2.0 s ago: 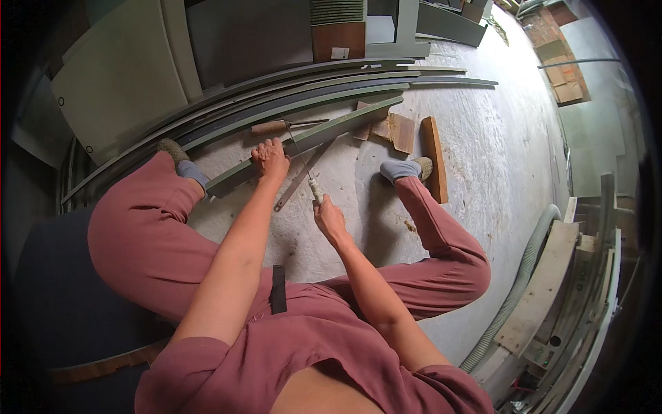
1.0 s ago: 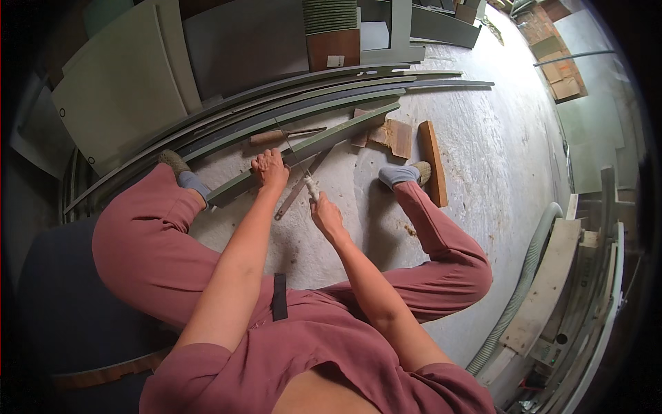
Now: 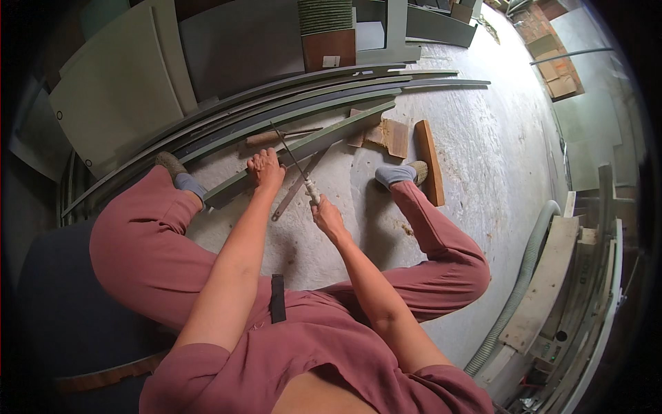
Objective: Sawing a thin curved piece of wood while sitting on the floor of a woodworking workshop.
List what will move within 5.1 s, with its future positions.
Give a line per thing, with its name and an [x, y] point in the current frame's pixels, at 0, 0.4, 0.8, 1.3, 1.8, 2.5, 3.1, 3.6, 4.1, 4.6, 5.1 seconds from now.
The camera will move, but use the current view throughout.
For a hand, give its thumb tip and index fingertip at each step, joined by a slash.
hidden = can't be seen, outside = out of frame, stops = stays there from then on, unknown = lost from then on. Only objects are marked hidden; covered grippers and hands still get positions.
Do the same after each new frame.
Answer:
white-handled hand saw: [303, 174] [301, 175] [304, 178] [306, 182] [305, 182] [306, 181] [306, 180] [306, 180] [305, 181] [306, 180] [338, 163]
right hand: [312, 205]/[320, 203] [309, 205]/[314, 208] [312, 206]/[321, 205] [315, 213]/[319, 212] [315, 213]/[318, 212] [314, 213]/[318, 211] [314, 214]/[316, 213] [314, 215]/[316, 213] [315, 214]/[317, 213] [316, 213]/[318, 213] [330, 194]/[334, 193]

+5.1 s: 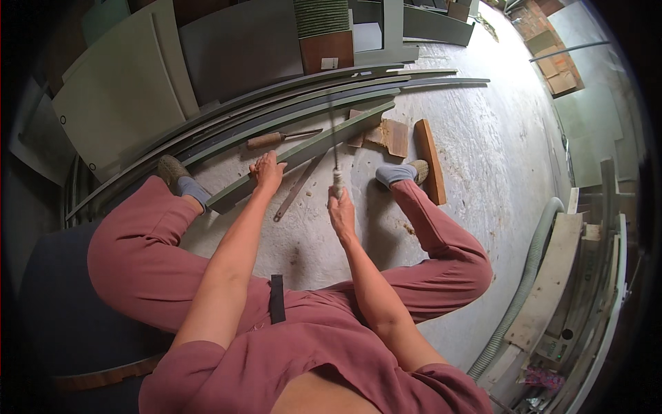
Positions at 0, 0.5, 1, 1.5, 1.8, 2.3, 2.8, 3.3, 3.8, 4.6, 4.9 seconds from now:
green and gray board: [305, 150] [325, 139] [343, 139] [323, 163] [324, 174] [309, 168] [297, 168] stops
white-handled hand saw: [336, 164] [377, 166] [364, 161] [351, 156] [351, 171] [363, 156] [304, 159] [322, 191] [319, 191] [313, 168] [321, 191]
left hand: [283, 165]/[274, 160] [303, 157]/[290, 152] [321, 155]/[312, 156] [323, 183]/[305, 159] [318, 206]/[318, 174] [293, 183]/[298, 169] [288, 181]/[284, 174] [282, 175]/[281, 169] stops
right hand: [330, 195]/[334, 194] [358, 178]/[355, 182] [361, 141]/[356, 151] [331, 162]/[333, 167] [331, 174]/[331, 179] [351, 181]/[353, 184] [311, 185]/[319, 183] [328, 209]/[333, 206] [328, 212]/[335, 212] [320, 195]/[329, 195] [329, 216]/[337, 214]

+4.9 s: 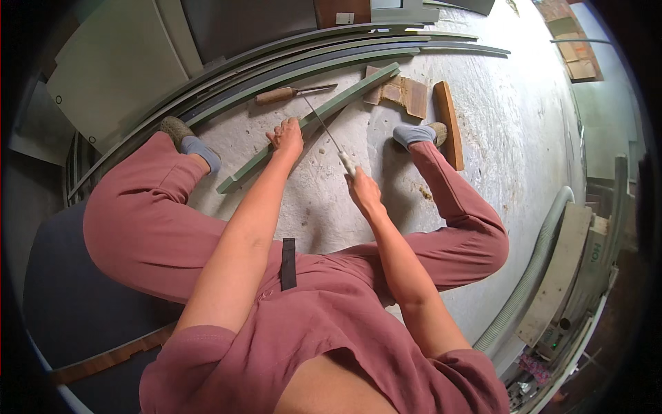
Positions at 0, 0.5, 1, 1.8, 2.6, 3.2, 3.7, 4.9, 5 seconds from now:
white-handled hand saw: [338, 148] [332, 136] [326, 122] [343, 151] [326, 124] [325, 119] [331, 135] [319, 128] [319, 127]
left hand: [298, 134]/[293, 125] [301, 135]/[296, 126] [284, 147]/[273, 138] [283, 150]/[275, 144] [284, 149]/[275, 141] [285, 148]/[273, 139] [283, 146]/[271, 136] [286, 150]/[278, 146] [286, 150]/[278, 146]
right hand: [346, 175]/[354, 173] [342, 162]/[350, 161] [336, 153]/[345, 151] [351, 178]/[360, 177] [338, 156]/[346, 156] [336, 149]/[343, 148] [345, 163]/[351, 163] [333, 151]/[340, 151] [334, 154]/[341, 153]

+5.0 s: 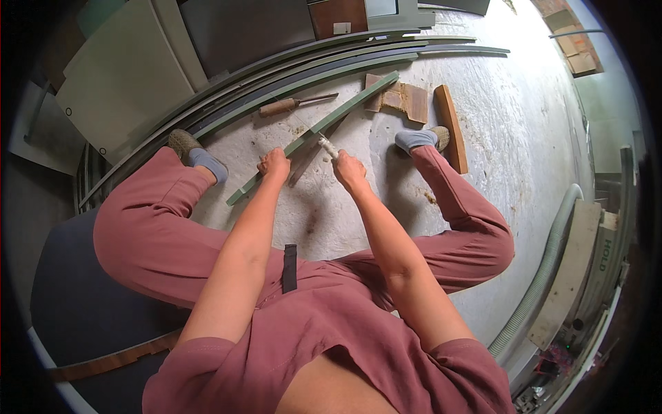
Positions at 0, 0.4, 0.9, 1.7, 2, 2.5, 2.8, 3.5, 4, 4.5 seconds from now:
white-handled hand saw: [319, 137] [323, 137] [328, 150] [317, 144] [333, 164] [315, 151] [325, 163] [317, 158] [322, 160] [314, 150]
right hand: [334, 162]/[341, 161] [335, 164]/[342, 163] [340, 175]/[348, 174] [332, 171]/[340, 169] [344, 185]/[352, 184] [331, 176]/[339, 174] [338, 187]/[347, 185] [332, 183]/[337, 181] [334, 181]/[340, 179] [326, 176]/[333, 174]

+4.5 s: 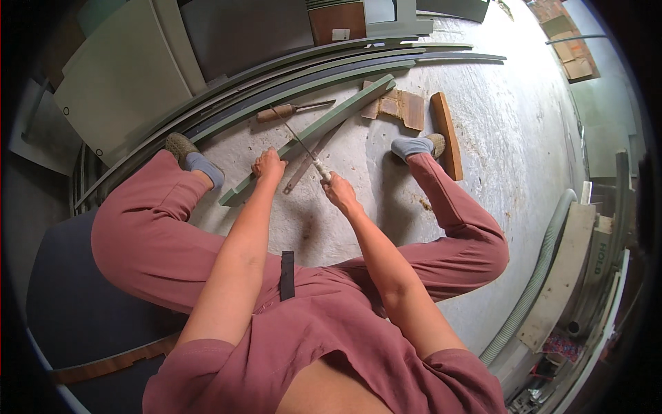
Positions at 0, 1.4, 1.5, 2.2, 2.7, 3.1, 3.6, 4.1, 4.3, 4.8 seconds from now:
right hand: [323, 183]/[330, 181] [327, 194]/[329, 193] [327, 194]/[329, 193] [326, 194]/[328, 192] [326, 193]/[331, 191] [325, 196]/[326, 197] [328, 191]/[331, 192] stops

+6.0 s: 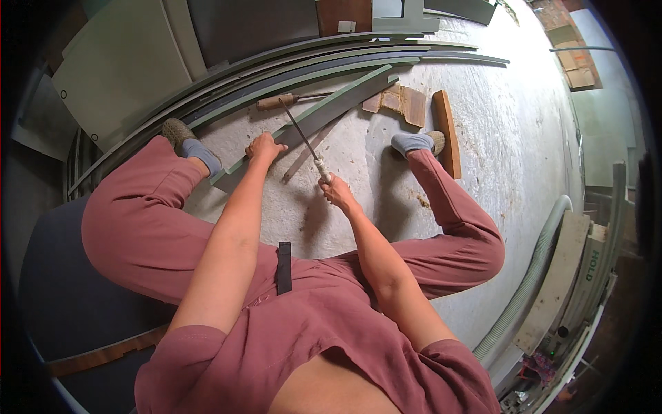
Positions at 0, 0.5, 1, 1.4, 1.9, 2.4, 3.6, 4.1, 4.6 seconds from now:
white-handled hand saw: [312, 153] [311, 154] [314, 153] [310, 154] [311, 150] [315, 153] [313, 146] [309, 136] [311, 139]
right hand: [320, 184]/[323, 183] [320, 184]/[323, 185] [320, 183]/[323, 183] [320, 186]/[322, 185] [324, 184]/[325, 183] [328, 185]/[332, 181] [326, 172]/[330, 171] [321, 163]/[326, 163] [323, 168]/[327, 168]

